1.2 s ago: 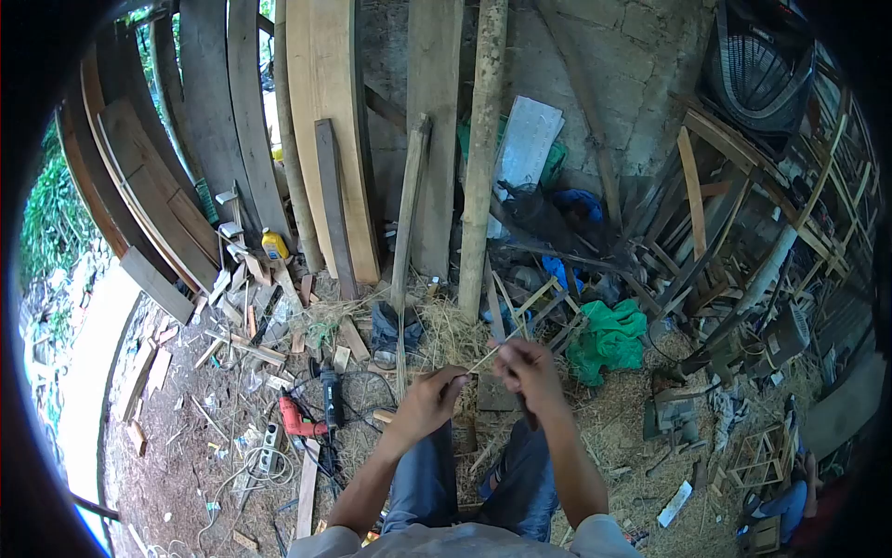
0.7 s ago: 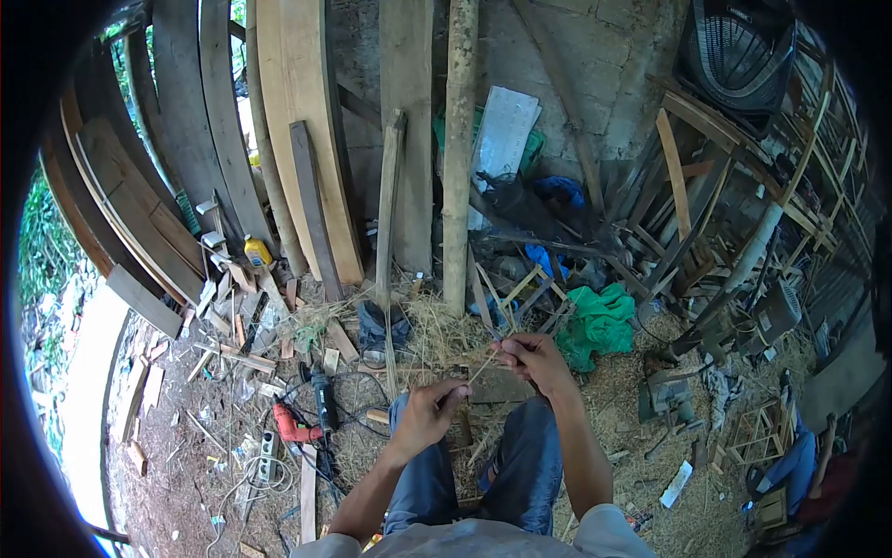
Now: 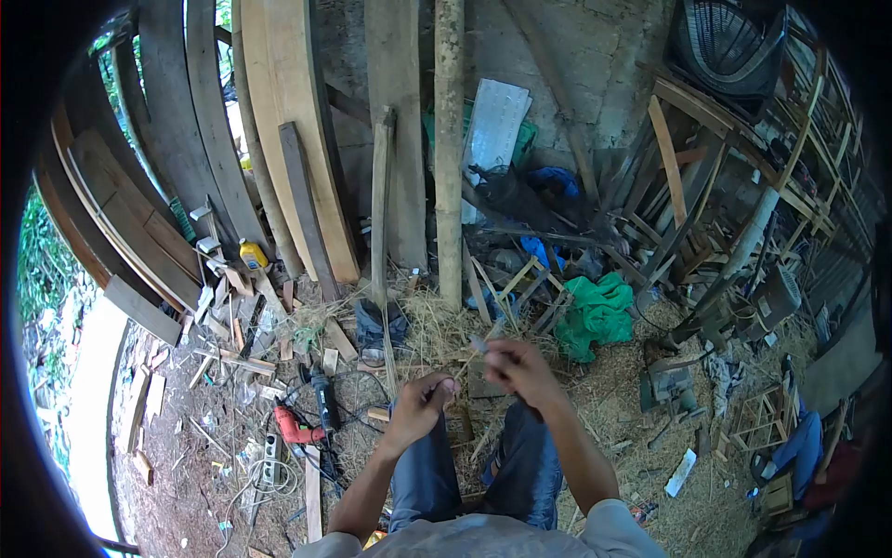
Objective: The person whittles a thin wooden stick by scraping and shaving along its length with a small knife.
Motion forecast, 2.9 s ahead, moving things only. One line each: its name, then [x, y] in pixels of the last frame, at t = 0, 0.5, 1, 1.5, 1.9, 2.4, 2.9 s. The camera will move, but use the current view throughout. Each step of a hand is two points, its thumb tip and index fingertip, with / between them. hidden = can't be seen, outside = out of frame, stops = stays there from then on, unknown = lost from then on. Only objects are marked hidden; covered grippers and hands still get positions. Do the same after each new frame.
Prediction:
thin wooden stick: [467, 364] [489, 361] [534, 368] [553, 365] [533, 366] [502, 370] [502, 369]
small knife with dark handle: [505, 372] [579, 351] [544, 379] [590, 357] [562, 387] [509, 395] [531, 379]
left hand: [449, 385]/[453, 387] [462, 396]/[464, 397] [510, 394]/[513, 389] [525, 392]/[526, 391] [509, 388]/[510, 390] [477, 396]/[479, 398] [474, 395]/[478, 398]
right hand: [496, 348]/[487, 345] [573, 318]/[560, 315] [534, 363]/[518, 370] [582, 342]/[574, 346] [554, 357]/[540, 362] [493, 382]/[481, 385] [519, 355]/[507, 358]

